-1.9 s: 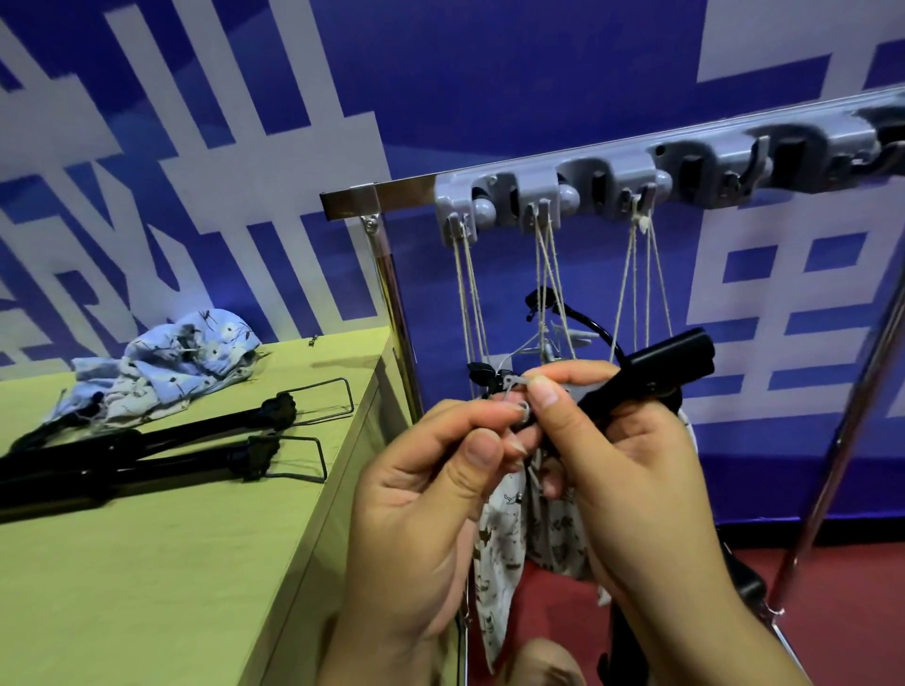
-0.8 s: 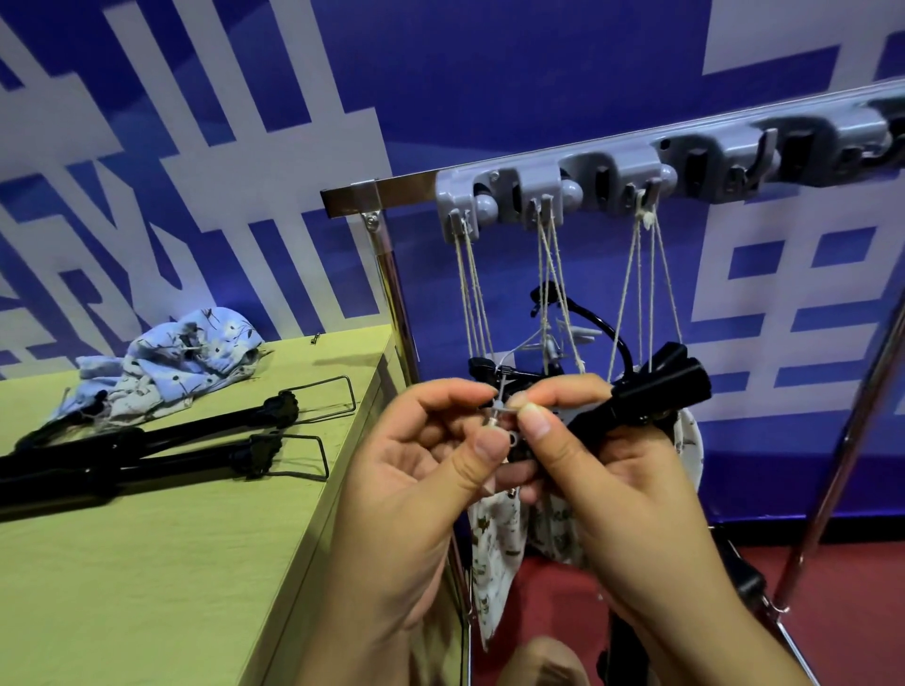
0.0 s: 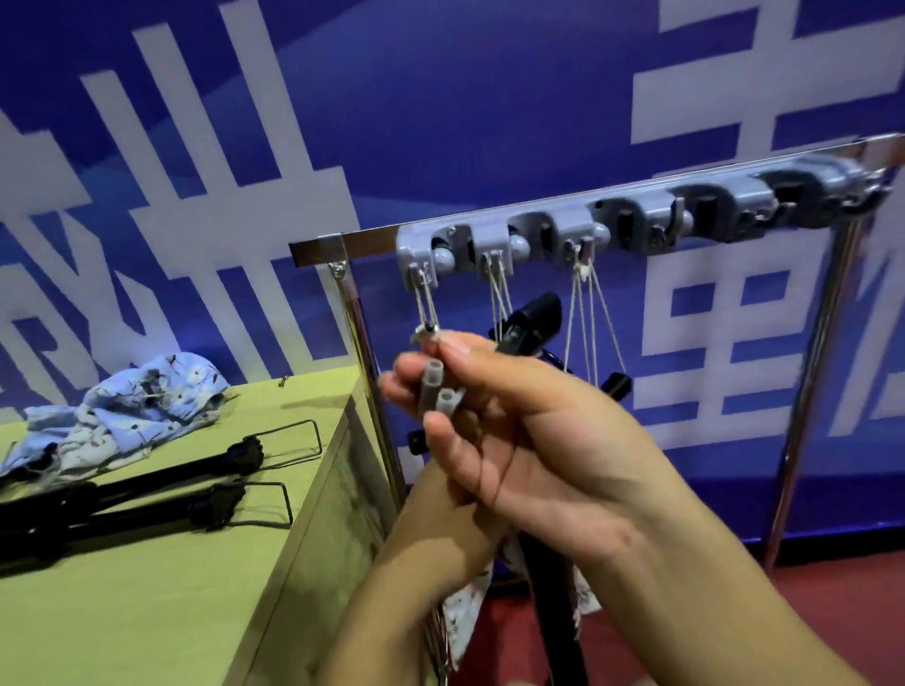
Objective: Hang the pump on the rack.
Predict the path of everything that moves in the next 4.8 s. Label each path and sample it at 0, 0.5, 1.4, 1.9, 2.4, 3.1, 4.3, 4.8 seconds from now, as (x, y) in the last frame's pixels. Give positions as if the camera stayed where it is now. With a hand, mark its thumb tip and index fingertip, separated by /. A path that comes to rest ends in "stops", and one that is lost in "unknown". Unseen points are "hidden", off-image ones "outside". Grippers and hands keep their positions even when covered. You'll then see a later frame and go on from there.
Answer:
black bicycle pump: (544, 573) (539, 535) (425, 387) (439, 429) (498, 409) (722, 469) (663, 489) (725, 498)
blue floral drawstring bag: (156, 388) (156, 388) (158, 376) (124, 330) (198, 239) hidden (584, 579) (576, 594)
small metal inflation needle: (421, 335) (437, 399) (312, 284) (334, 283) (407, 139) (605, 31) hidden hidden
right hand: (449, 359)/(432, 355) (681, 400)/(624, 392) (378, 388)/(405, 359) (398, 390)/(413, 378) (444, 358)/(458, 357) (697, 400)/(645, 400) (610, 466)/(614, 438) (672, 461)/(673, 433)

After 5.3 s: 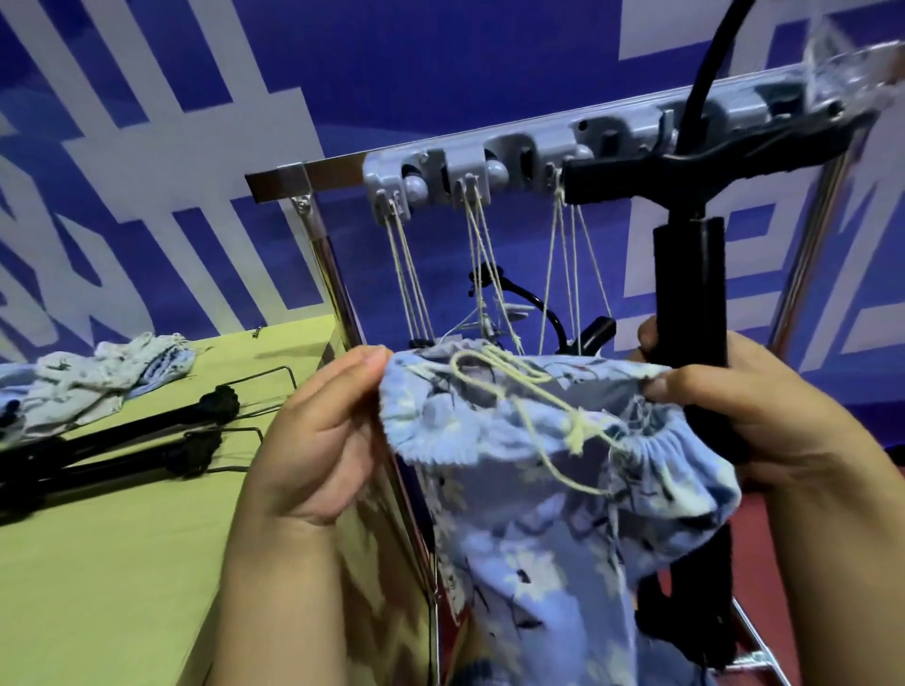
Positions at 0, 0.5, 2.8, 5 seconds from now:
black bicycle pump: (696, 417) (670, 422) (668, 273) (722, 333)
blue floral drawstring bag: (559, 509) (534, 532) (514, 548) (577, 441)
left hand: (401, 357)/(414, 358) (497, 291)/(484, 330) (467, 363)/(467, 390) (389, 355)/(389, 298)
right hand: (658, 403)/(641, 364) (616, 415)/(578, 370) (647, 253)/(663, 227) (671, 262)/(692, 293)

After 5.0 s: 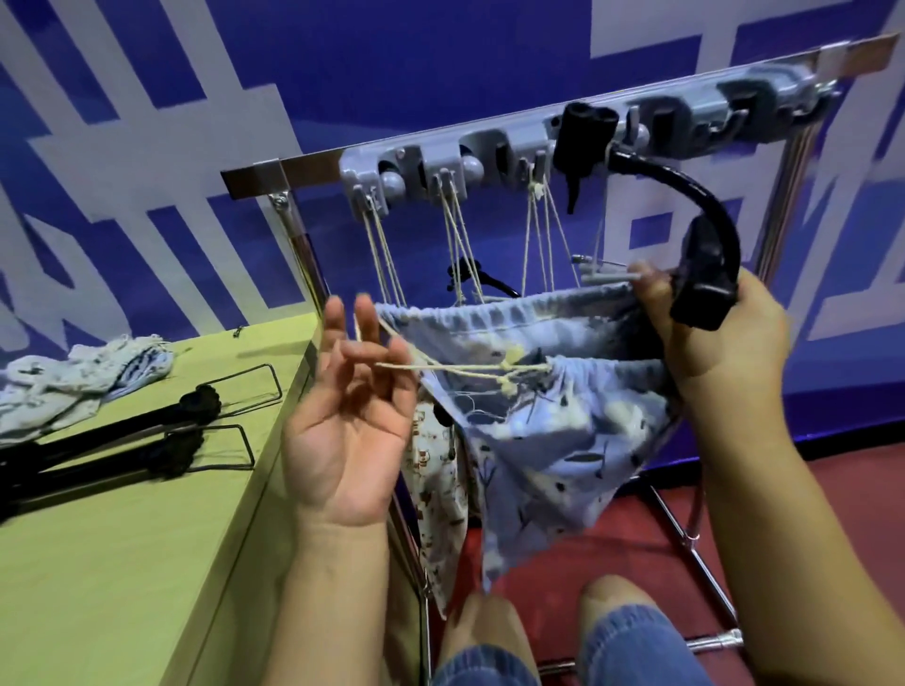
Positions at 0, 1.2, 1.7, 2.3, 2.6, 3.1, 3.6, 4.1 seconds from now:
black bicycle pump: (686, 318) (444, 398) (411, 413) (455, 384) (475, 397) (461, 446) hidden hidden
blue floral drawstring bag: (552, 424) (511, 477) (509, 493) (510, 479) (508, 484) (566, 518) (558, 555) (579, 538)
left hand: (367, 346)/(366, 290) (455, 373)/(425, 400) (421, 407)/(417, 378) (296, 336)/(312, 375) (305, 338)/(337, 363) (517, 380)/(493, 326) (510, 404)/(502, 401) (509, 390)/(505, 389)
right hand: (637, 251)/(658, 281) (606, 319)/(601, 341) (635, 306)/(629, 323) (635, 339)/(625, 329) (640, 346)/(635, 317) (545, 338)/(552, 319) (521, 355)/(513, 351) (486, 391)/(496, 398)

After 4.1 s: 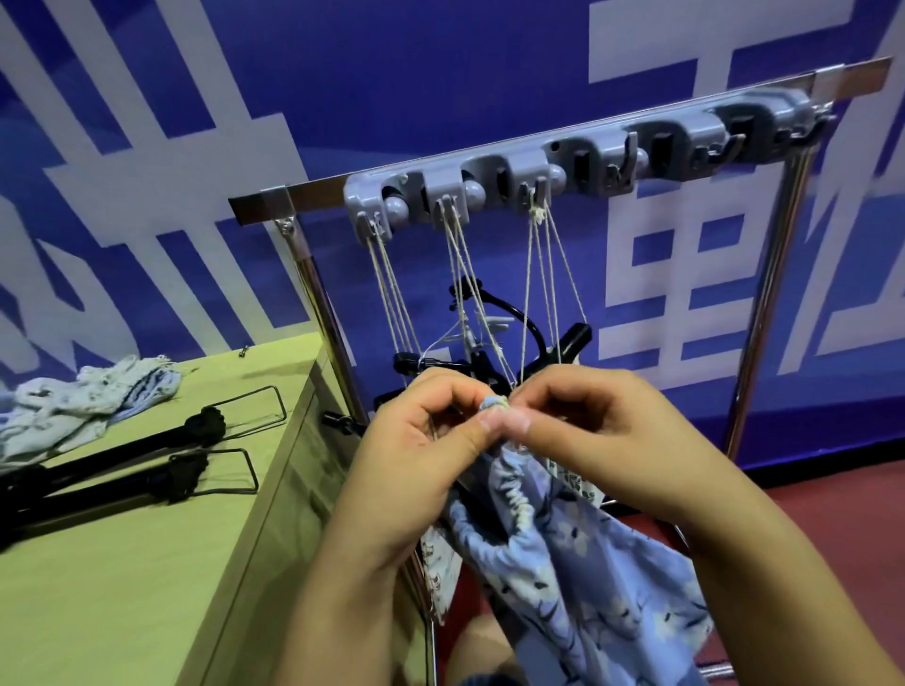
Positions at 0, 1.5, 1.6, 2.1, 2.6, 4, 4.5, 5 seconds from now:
black bicycle pump: hidden (494, 441) (495, 445) (502, 404) (512, 432) (675, 384) (621, 362) hidden
blue floral drawstring bag: (587, 573) (631, 504) (639, 517) (602, 471) (594, 556) (695, 436) (624, 413) hidden
left hand: (514, 418)/(510, 417) (295, 371)/(312, 296) (284, 367)/(302, 307) (242, 390)/(236, 373) (285, 293)/(263, 277) (626, 145)/(606, 174) (584, 200)/(605, 211) unknown
right hand: (490, 421)/(501, 426) (722, 255)/(645, 274) (768, 259)/(651, 273) (834, 296)/(734, 303) (764, 227)/(732, 242) (653, 111)/(660, 123) (616, 143)/(630, 157) unknown

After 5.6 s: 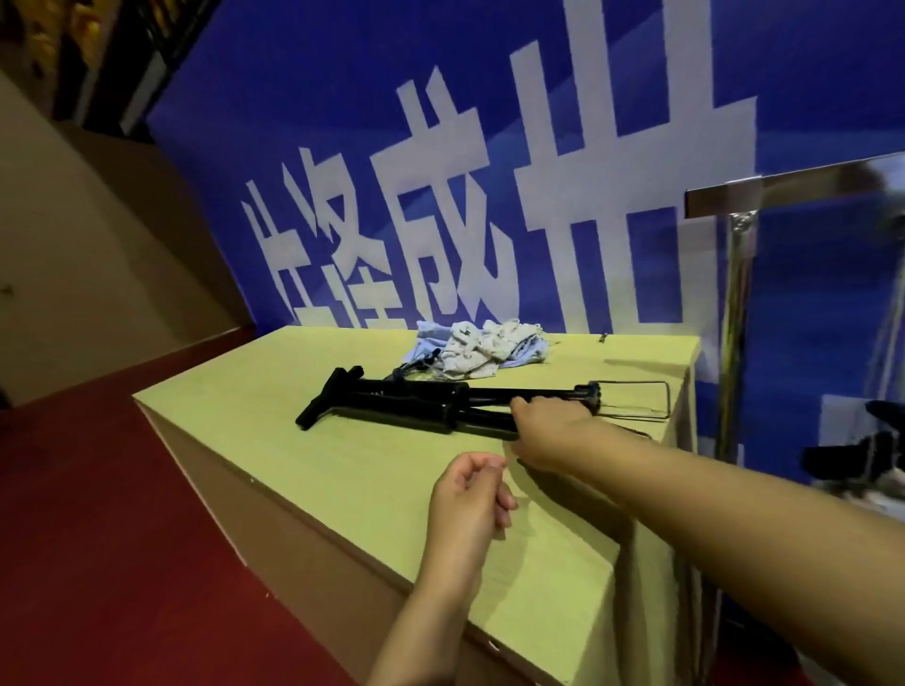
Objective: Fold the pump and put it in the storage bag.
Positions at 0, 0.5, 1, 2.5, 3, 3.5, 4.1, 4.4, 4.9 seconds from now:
black bicycle pump: (445, 416) (423, 416) (428, 302) hidden hidden hidden outside outside outside
left hand: (496, 465)/(510, 466) (473, 465)/(488, 466) (398, 372)/(435, 376) unknown
right hand: (514, 438)/(518, 411) (489, 432)/(504, 418) (491, 378)/(500, 386) unknown

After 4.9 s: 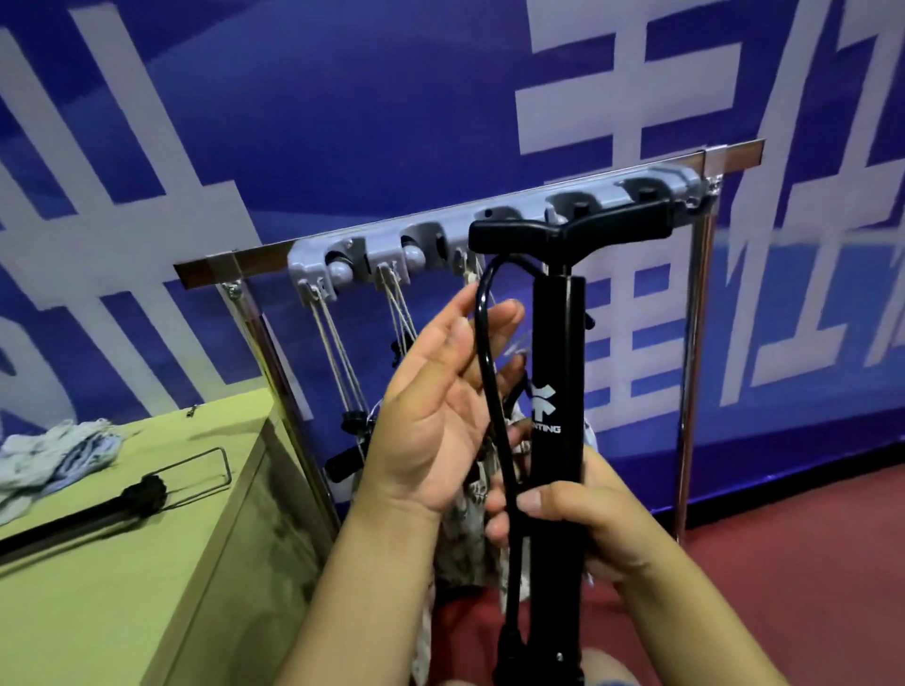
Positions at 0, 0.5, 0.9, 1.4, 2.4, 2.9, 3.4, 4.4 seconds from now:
black bicycle pump: (557, 453) (551, 493) (505, 493) (507, 497) (488, 513) (467, 542) (363, 573) hidden
left hand: (472, 331)/(488, 298) (347, 239)/(378, 218) (377, 200)/(448, 271) (391, 211)/(418, 273) (394, 248)/(410, 309) unknown
right hand: (521, 525)/(494, 458) (520, 497)/(497, 479) (509, 519)/(473, 527) (491, 527)/(469, 535) (487, 551)/(449, 507) (435, 358)/(402, 394) (301, 392)/(295, 439) unknown

